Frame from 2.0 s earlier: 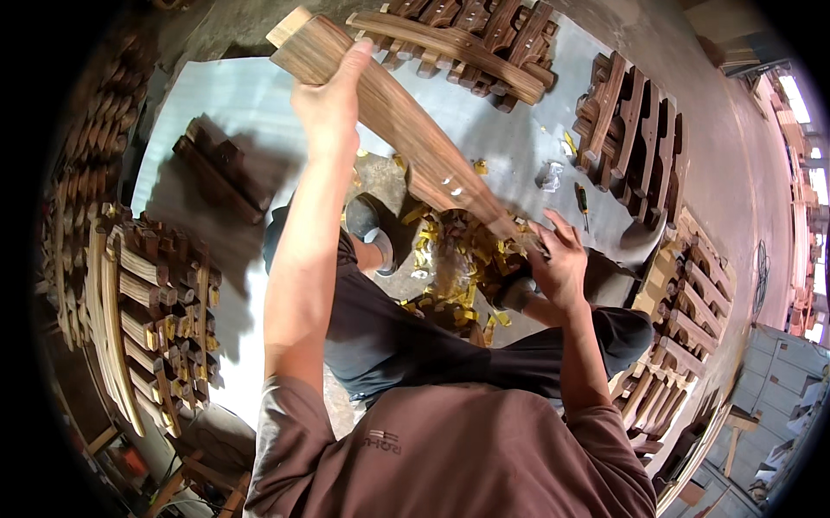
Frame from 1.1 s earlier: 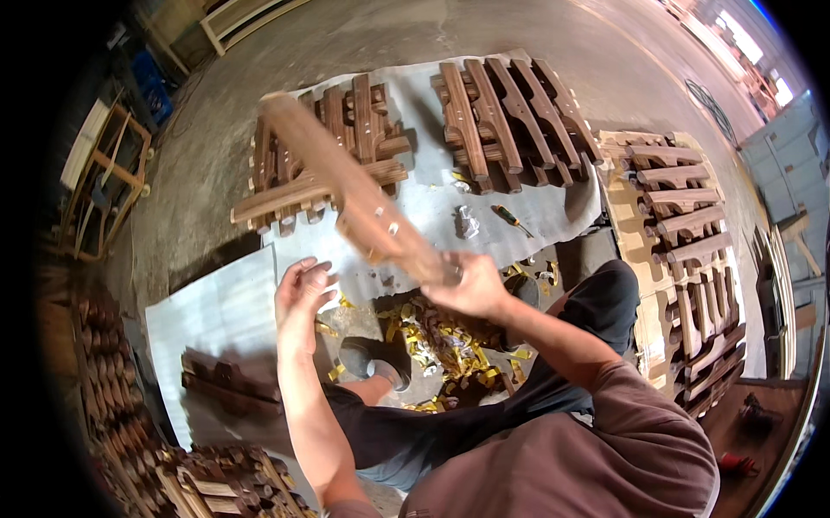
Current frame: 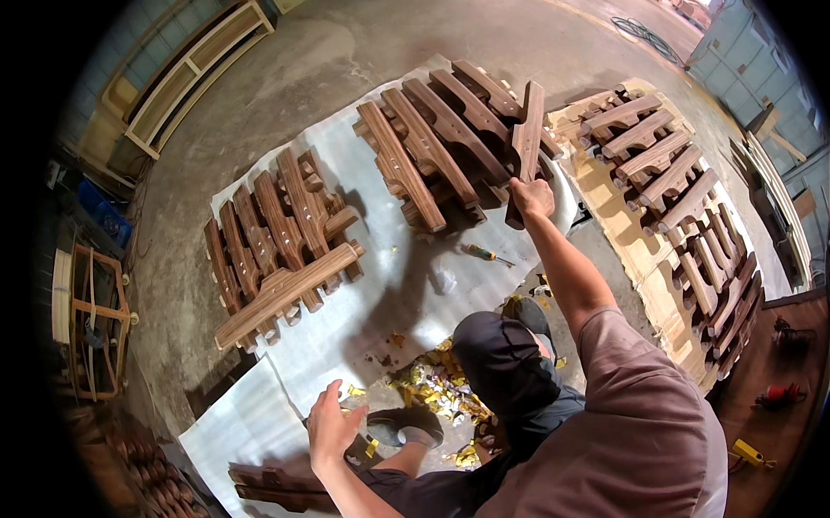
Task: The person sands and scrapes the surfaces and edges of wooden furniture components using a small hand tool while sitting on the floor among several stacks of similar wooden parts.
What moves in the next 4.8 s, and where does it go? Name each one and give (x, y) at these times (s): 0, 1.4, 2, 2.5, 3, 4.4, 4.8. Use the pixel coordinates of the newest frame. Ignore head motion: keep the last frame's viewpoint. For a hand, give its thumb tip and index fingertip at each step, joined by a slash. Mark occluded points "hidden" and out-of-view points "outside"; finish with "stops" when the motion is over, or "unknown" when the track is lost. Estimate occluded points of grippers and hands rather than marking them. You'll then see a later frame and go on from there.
shaped dark wooden furniture leg: (527, 142) (491, 148) (432, 116) (420, 94) stops
shaped wooden furniture leg: (283, 495) (283, 495) (283, 495) (283, 495) (283, 495) (254, 509) (217, 509)
small metal scraping knife: hidden hidden hidden hidden hidden (493, 340) (463, 335)
left hand: (364, 410)/(338, 382) (369, 414)/(343, 389) (358, 406)/(340, 383) (350, 400)/(332, 380) (380, 407)/(360, 393) (293, 486)/(287, 490) (267, 506)/(247, 499)
right hand: (516, 180)/(530, 189) (483, 157)/(468, 146) (419, 127)/(413, 123) (408, 106)/(399, 99) (441, 143)/(442, 139) (495, 347)/(492, 338) (457, 349)/(461, 339)

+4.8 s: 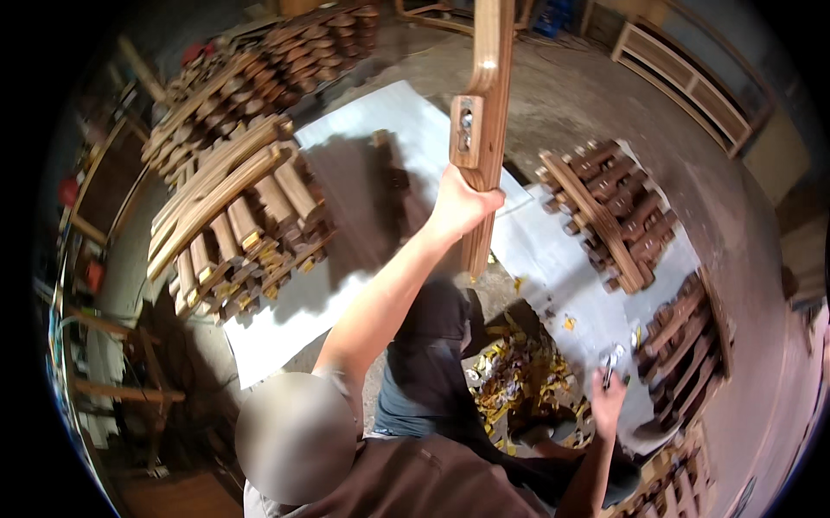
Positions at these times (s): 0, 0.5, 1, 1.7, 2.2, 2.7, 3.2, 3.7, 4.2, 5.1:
shaped wooden furniture leg: (482, 129) (617, 267) (619, 252) (622, 287) (644, 345) (580, 317) (545, 298) (539, 302) (546, 305) (561, 304)
small metal scraping knife: (607, 376) (612, 316) (584, 285) (665, 371) (668, 355) (594, 378) (637, 364) (628, 368) (618, 373) (646, 384)
left hand: (501, 195)/(494, 172) (561, 320)/(579, 264) (554, 313)/(566, 270) (559, 330)/(584, 291) (556, 365)/(593, 320) (588, 341)/(592, 298) (563, 318)/(589, 294) (554, 325)/(583, 302) (561, 323)/(588, 307) (563, 326)/(594, 304)
right hand: (597, 372)/(599, 374) (605, 308)/(617, 290) (589, 303)/(591, 296) (658, 356)/(656, 350) (669, 331)/(673, 323) (574, 368)/(577, 362) (616, 350)/(625, 341) (610, 355)/(618, 354) (613, 357)/(620, 359) (629, 364)/(630, 358)

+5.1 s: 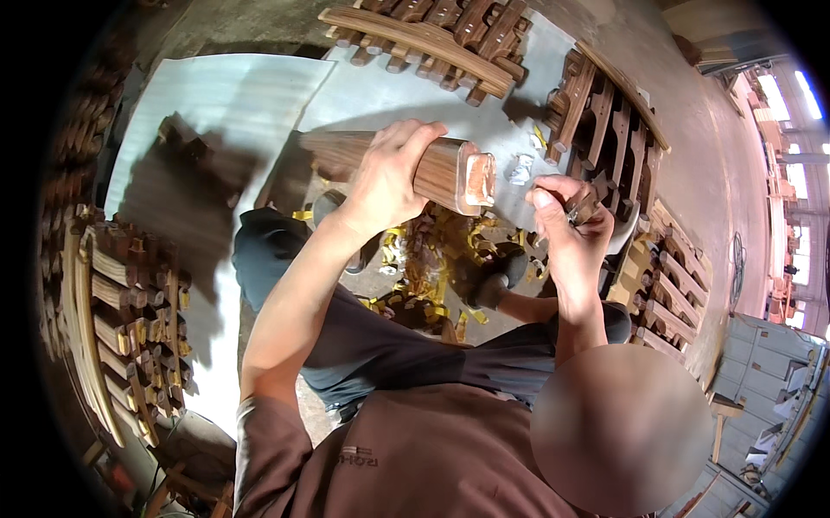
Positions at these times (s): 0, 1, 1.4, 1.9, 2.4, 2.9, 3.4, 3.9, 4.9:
shaped wooden furniture leg: (396, 162) (451, 192) (464, 179) (442, 183) (404, 179) (406, 187) (382, 186) (358, 175) (391, 160)
small metal scraping knife: (578, 210) (529, 213) (565, 187) (584, 159) (581, 171) (593, 183) (544, 195) (592, 227) (581, 203)
left hand: (426, 181)/(447, 135) (460, 222)/(481, 178) (485, 215)/(489, 168) (500, 201)/(483, 140) (462, 193)/(478, 142) (449, 201)/(467, 147) (437, 197)/(461, 148) (415, 176)/(432, 134) (433, 182)/(447, 125)
right hand: (539, 192)/(536, 184) (527, 201)/(522, 191) (525, 175)/(542, 163) (544, 167)/(550, 159) (546, 171)/(559, 165) (556, 186)/(561, 181) (563, 204)/(562, 196) (574, 227)/(589, 224) (538, 197)/(540, 192)

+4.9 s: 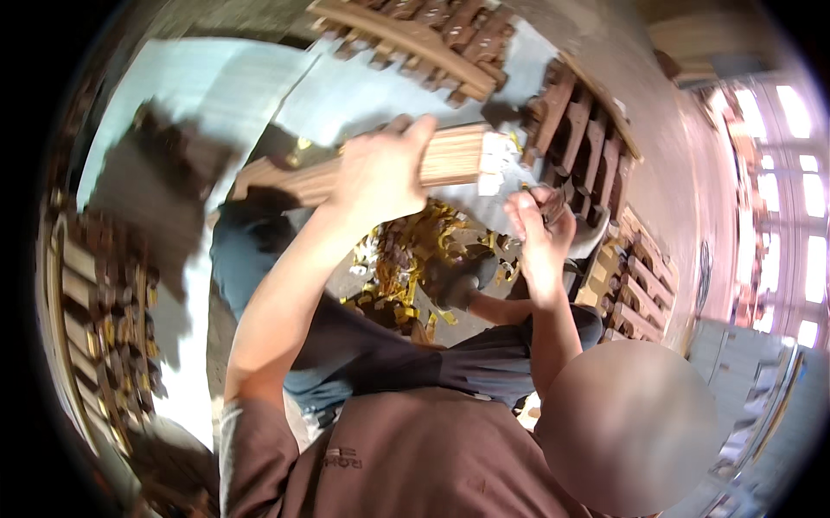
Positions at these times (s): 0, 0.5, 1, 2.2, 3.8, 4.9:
shaped wooden furniture leg: (363, 168) (383, 186) (382, 189) (378, 187) (612, 397) hidden
small metal scraping knife: (551, 207) (460, 198) (618, 175) (520, 247) (586, 400) hidden
white foam sheet: (162, 181) (162, 181) (162, 181) (162, 181) hidden (157, 226)
left hand: (405, 190)/(419, 132) (383, 206)/(387, 159) (415, 212)/(429, 161) (288, 82)/(301, 87) (298, 93)/(302, 98) (217, 226)/(215, 225)
right hand: (508, 202)/(510, 197) (446, 201)/(454, 196) (586, 158)/(588, 150) (490, 266)/(500, 252) (583, 393)/(580, 405) (605, 227)/(603, 226)

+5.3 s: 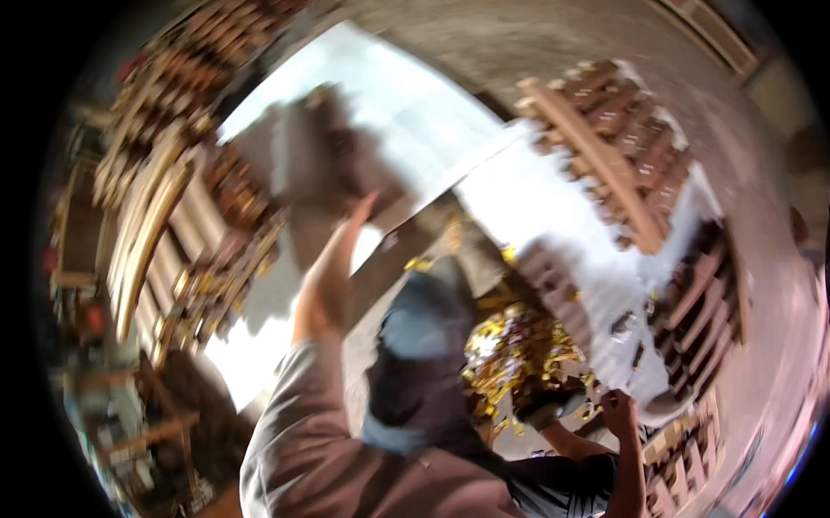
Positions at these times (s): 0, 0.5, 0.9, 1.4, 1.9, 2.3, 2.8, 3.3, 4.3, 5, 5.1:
shaped wooden furniture leg: (340, 140) (358, 105) (508, 153) (614, 291) (617, 254) (663, 329) (614, 369) (593, 388) (586, 416) (544, 309) (540, 311)
small metal scraping knife: hidden (605, 389) (648, 366) (625, 354) (640, 395) (733, 365) (630, 392) (648, 411) (641, 453) (625, 423) (622, 418)
piece of yellow masking tape: hidden hidden hidden hidden hidden (778, 285) (625, 345) (603, 376) (606, 427) (611, 399) (610, 399)
left hand: (382, 193)/(359, 197) (390, 176)/(400, 159) (534, 227)/(506, 176) (575, 350)/(580, 300) (566, 327)/(566, 274) (555, 363)/(571, 317) (622, 386)/(630, 332) (595, 391)/(606, 357) (572, 416)/(618, 399) (587, 355)/(607, 345) (586, 355)/(605, 345)
right hand: (608, 397)/(611, 399) (603, 383)/(604, 382) (627, 353)/(638, 339) (621, 344)/(627, 337) (632, 383)/(634, 375) (732, 342)/(734, 323) (609, 374)/(628, 362) (626, 399)/(637, 389) (635, 441)/(638, 436) (626, 439)/(635, 433) (626, 437)/(632, 430)

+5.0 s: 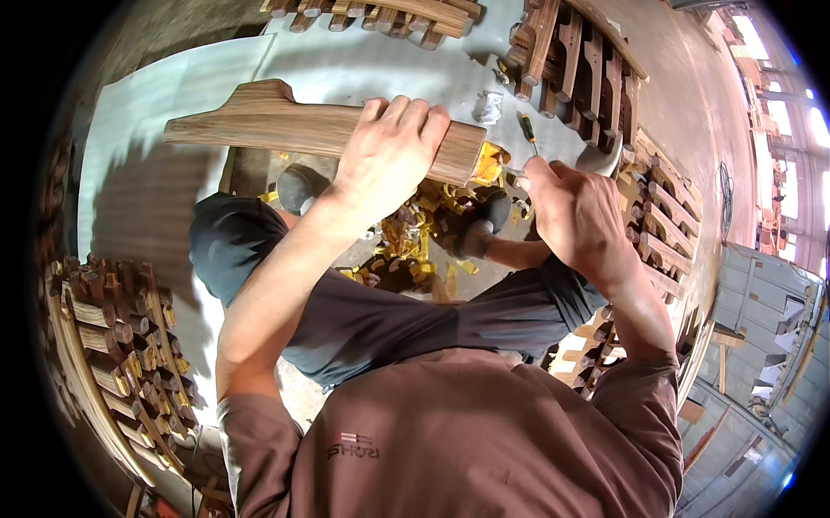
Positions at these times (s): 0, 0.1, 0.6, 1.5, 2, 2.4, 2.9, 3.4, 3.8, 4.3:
shaped wooden furniture leg: (331, 129) (329, 134) (324, 137) (329, 135) (368, 140) (339, 74) (349, 106) (400, 88) (410, 12) outside
small metal scraping knife: (521, 175) (514, 171) (530, 180) (509, 174) (571, 109) (566, 171) (481, 181) (523, 149) (537, 74) outside
piece of yellow masking tape: (489, 163) (487, 164) (491, 174) (482, 121) (518, 117) (520, 166) hidden hidden hidden hidden
left hand: (422, 139)/(432, 114) (420, 140)/(430, 115) (420, 142)/(431, 118) (405, 132)/(411, 83) (424, 162)/(443, 108) (357, 93)/(339, 42) (173, 100)/(193, 70) (255, 59)/(287, 39) (405, 134)/(404, 108) (368, 181)/(372, 123)
right hand: (540, 191)/(543, 177) (539, 190)/(537, 177) (562, 200)/(565, 197) (488, 161)/(498, 156) (552, 96)/(559, 95) (558, 162)/(560, 153) (484, 177)/(510, 137) (517, 162)/(533, 127) (525, 90)/(539, 62) outside

